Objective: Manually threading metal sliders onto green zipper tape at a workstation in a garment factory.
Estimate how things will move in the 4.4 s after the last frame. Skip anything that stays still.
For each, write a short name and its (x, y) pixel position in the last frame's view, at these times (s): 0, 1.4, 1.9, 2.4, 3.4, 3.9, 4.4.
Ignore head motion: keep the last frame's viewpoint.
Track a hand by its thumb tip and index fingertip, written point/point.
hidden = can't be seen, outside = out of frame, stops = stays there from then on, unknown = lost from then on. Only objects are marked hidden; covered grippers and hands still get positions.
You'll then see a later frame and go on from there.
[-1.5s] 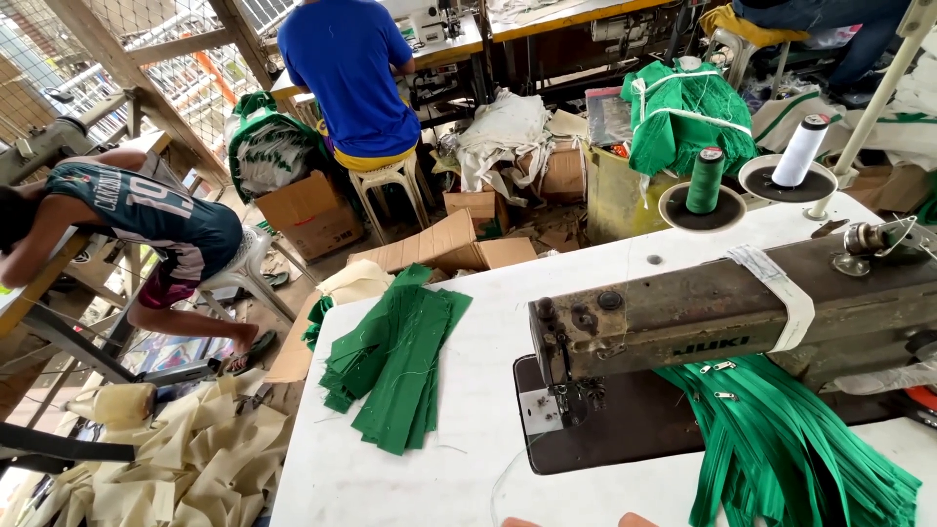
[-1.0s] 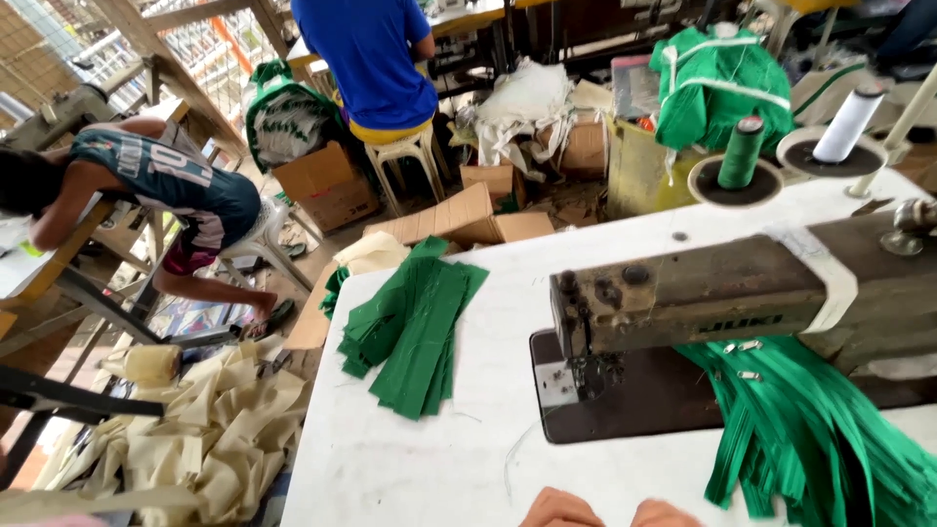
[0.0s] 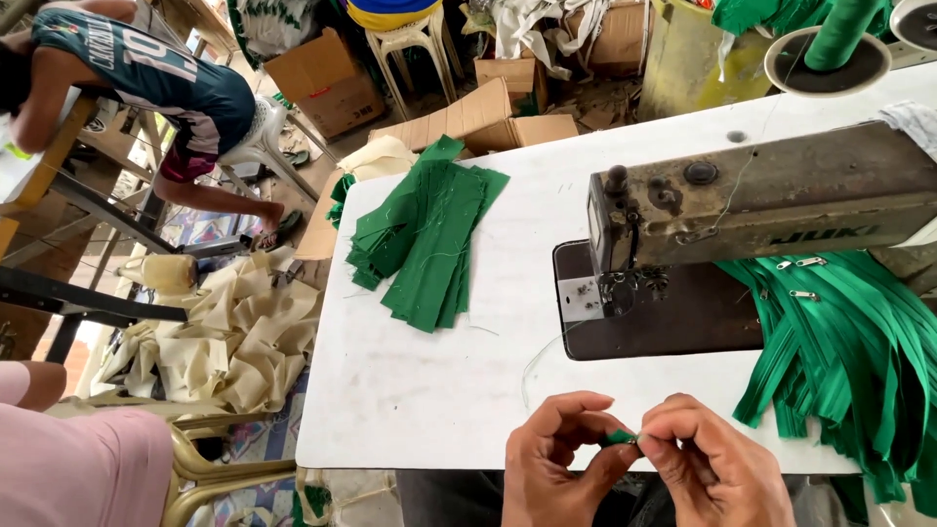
green zipper with metal slider: (622, 438) (603, 448) (598, 422) (612, 453) (625, 452) (718, 440) (829, 426)
left hand: (634, 446)/(613, 403) (614, 443)/(593, 428) (597, 421)/(588, 442) (611, 445)/(602, 444) (615, 465)/(611, 473) unknown

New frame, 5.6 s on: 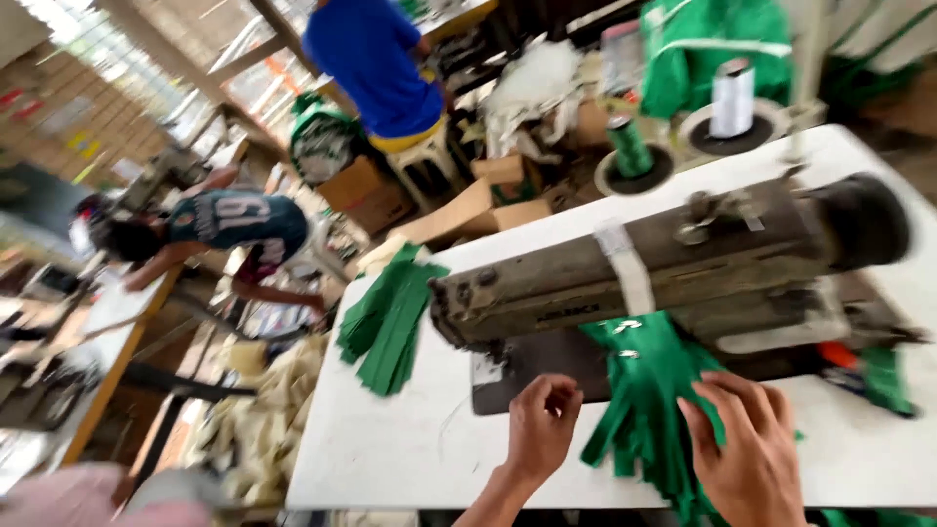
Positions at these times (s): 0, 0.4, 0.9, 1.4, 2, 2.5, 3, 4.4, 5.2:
green fabric strip: hidden hidden hidden hidden hidden (401, 331) (423, 400) (487, 422) (473, 428)
left hand: (571, 386)/(569, 387) (492, 372)/(491, 375) (423, 426)/(415, 414) (402, 347)/(403, 353) (382, 345)/(387, 355) (402, 346)/(384, 344) (418, 405)/(405, 381) (484, 442)/(479, 416) (517, 446)/(537, 422)
right hand: (676, 404)/(687, 384) (548, 475)/(552, 455) unknown

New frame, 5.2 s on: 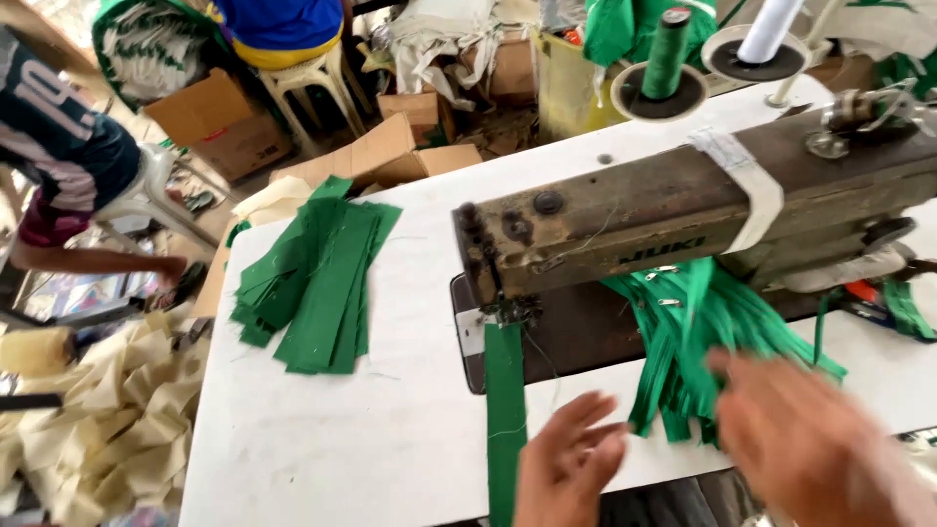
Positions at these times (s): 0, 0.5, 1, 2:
green zipper tape: (700, 334) (554, 484) (469, 462) (494, 480)
left hand: (615, 436)/(600, 399) (561, 481)/(608, 519) (469, 434)/(513, 460) (502, 474)/(529, 508)
right hand: (725, 411)/(722, 407) (583, 464)/(567, 444) (560, 351)/(570, 331) (500, 441)/(508, 451)

